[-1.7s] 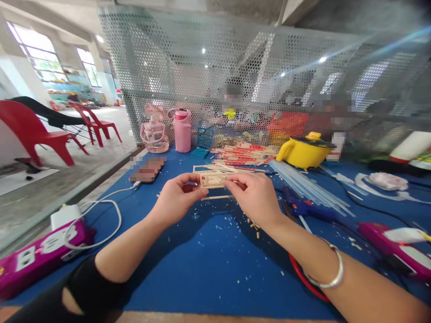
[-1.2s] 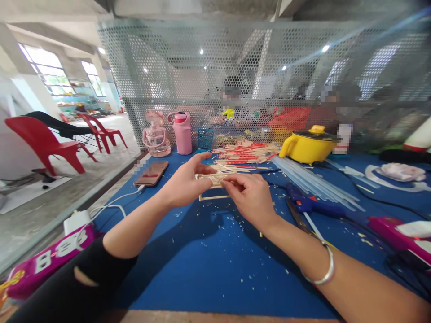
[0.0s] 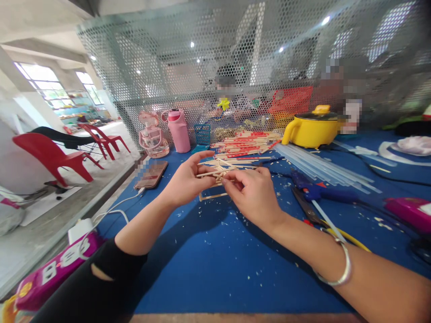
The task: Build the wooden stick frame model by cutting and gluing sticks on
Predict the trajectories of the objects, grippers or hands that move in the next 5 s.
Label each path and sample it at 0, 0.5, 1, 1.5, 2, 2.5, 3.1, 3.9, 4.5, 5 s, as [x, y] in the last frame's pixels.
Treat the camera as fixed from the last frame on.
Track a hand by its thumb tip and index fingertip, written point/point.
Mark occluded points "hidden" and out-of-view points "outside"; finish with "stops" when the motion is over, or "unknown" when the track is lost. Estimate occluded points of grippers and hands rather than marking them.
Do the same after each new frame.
wooden stick frame model: [213, 181] [214, 181] [214, 180] [212, 187] [212, 187] [212, 187] [213, 186] [212, 187] [207, 188] [207, 188]
left hand: [219, 181]/[215, 155] [224, 181]/[217, 157] [223, 188]/[218, 162] [211, 202]/[218, 179] [212, 204]/[216, 175] [215, 202]/[216, 174] [215, 199]/[218, 176] [211, 199]/[216, 173] [196, 228]/[192, 220] unknown
right hand: [225, 178]/[223, 182] [226, 180]/[225, 183] [224, 186]/[221, 190] [227, 196]/[224, 200] [234, 200]/[224, 185] [229, 203]/[219, 192] [226, 204]/[219, 193] [226, 203]/[217, 192] [236, 168]/[239, 168] [309, 286]/[278, 219]

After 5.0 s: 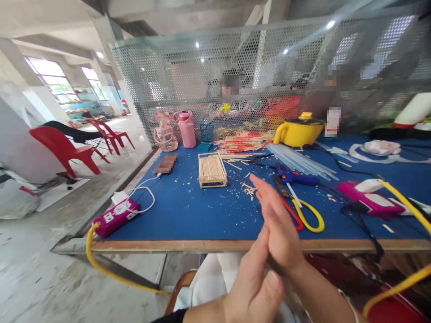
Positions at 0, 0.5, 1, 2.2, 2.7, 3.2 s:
wooden stick frame model: [212, 170] [212, 170] [212, 170] [213, 168] [215, 158] [220, 158]
blue hot glue gun: [295, 177] [295, 177] [295, 177] [289, 173] [296, 136] [266, 145]
left hand: [273, 268]/[264, 224] [230, 205]/[246, 191] [229, 216]/[238, 232] [205, 187]/[201, 163] [210, 162]/[201, 145] [215, 164]/[203, 152]
right hand: [262, 202]/[254, 179] [234, 275]/[244, 226] [230, 278]/[243, 220] [287, 170]/[287, 164] [292, 133]/[283, 140] [248, 149]/[244, 161]

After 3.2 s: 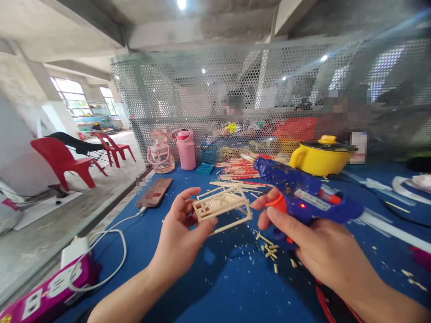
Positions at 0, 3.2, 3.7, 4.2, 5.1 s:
wooden stick frame model: [223, 207] [215, 226] [215, 226] [214, 222] [243, 205]
blue hot glue gun: [304, 197] hidden hidden [320, 213] [311, 205]
left hand: [216, 215]/[199, 190] [221, 229]/[197, 190] [220, 228]/[196, 189] [218, 224]/[206, 210] [230, 259]/[222, 217]

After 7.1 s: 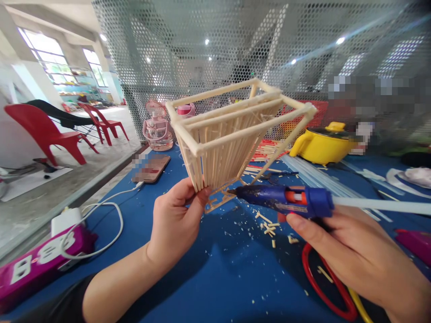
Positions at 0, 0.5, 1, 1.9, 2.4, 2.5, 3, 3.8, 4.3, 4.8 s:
wooden stick frame model: [230, 139] [230, 138] [207, 170] [232, 192] [235, 196] [237, 197] [237, 201] [239, 204] [238, 203] [239, 206]
blue hot glue gun: [286, 199] [289, 199] [362, 178] [297, 182] stops
left hand: [209, 191]/[210, 183] [209, 191]/[210, 181] [202, 180]/[207, 177] [215, 199]/[222, 191] [222, 200]/[213, 186] [217, 197]/[205, 181] [236, 192]/[216, 165] [237, 198]/[217, 171] stops
right hand: [278, 217]/[271, 207] [289, 216]/[288, 227] [340, 193]/[331, 160] [296, 174]/[287, 156] [258, 192]/[259, 175] [260, 191]/[261, 173] [269, 186]/[273, 157] [256, 204]/[251, 195] [257, 202]/[251, 206] [276, 204]/[271, 204]

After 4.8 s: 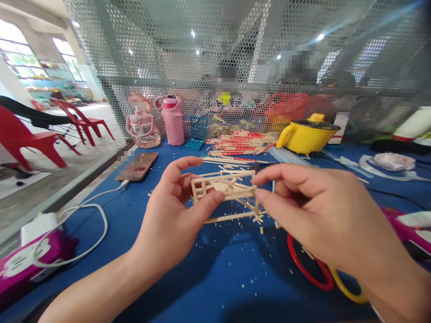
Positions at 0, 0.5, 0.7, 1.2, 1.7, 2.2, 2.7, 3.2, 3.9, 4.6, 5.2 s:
left hand: [224, 188]/[204, 163] [224, 193]/[202, 165] [226, 193]/[204, 165] [228, 194]/[206, 165] [229, 196]/[206, 167] [229, 197]/[206, 167] [229, 197]/[206, 168] [228, 196]/[206, 167] [241, 194]/[229, 159] [240, 195]/[223, 158] [235, 193]/[216, 161]
right hand: [261, 190]/[256, 191] [243, 214]/[242, 185] [234, 215]/[232, 185] [234, 198]/[229, 190] [244, 194]/[232, 193] [240, 195]/[236, 193] [240, 196]/[236, 199] [241, 195]/[237, 197] [244, 193]/[239, 191] [244, 193]/[237, 194] [243, 197]/[234, 185]

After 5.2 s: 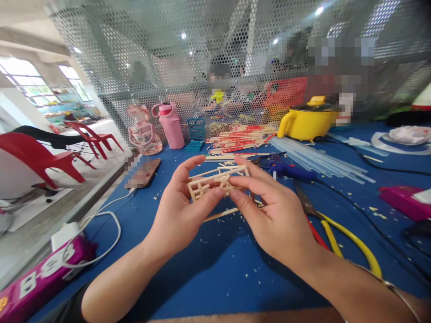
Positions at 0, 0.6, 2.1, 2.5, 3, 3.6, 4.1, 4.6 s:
wooden stick frame model: [220, 188] [218, 189] [215, 188] [210, 185] [211, 186] [209, 188] [213, 188] [214, 190]
left hand: [225, 187]/[207, 159] [223, 185]/[205, 159] [218, 186]/[199, 158] [213, 186]/[193, 161] [213, 185]/[196, 158] [215, 189]/[196, 159] [220, 189]/[200, 159] [217, 186]/[199, 163]
right hand: [234, 190]/[226, 180] [232, 190]/[223, 182] [231, 191]/[222, 174] [239, 181]/[223, 175] [233, 187]/[225, 178] [226, 183]/[218, 186] [227, 187]/[217, 188] [225, 186]/[222, 193]

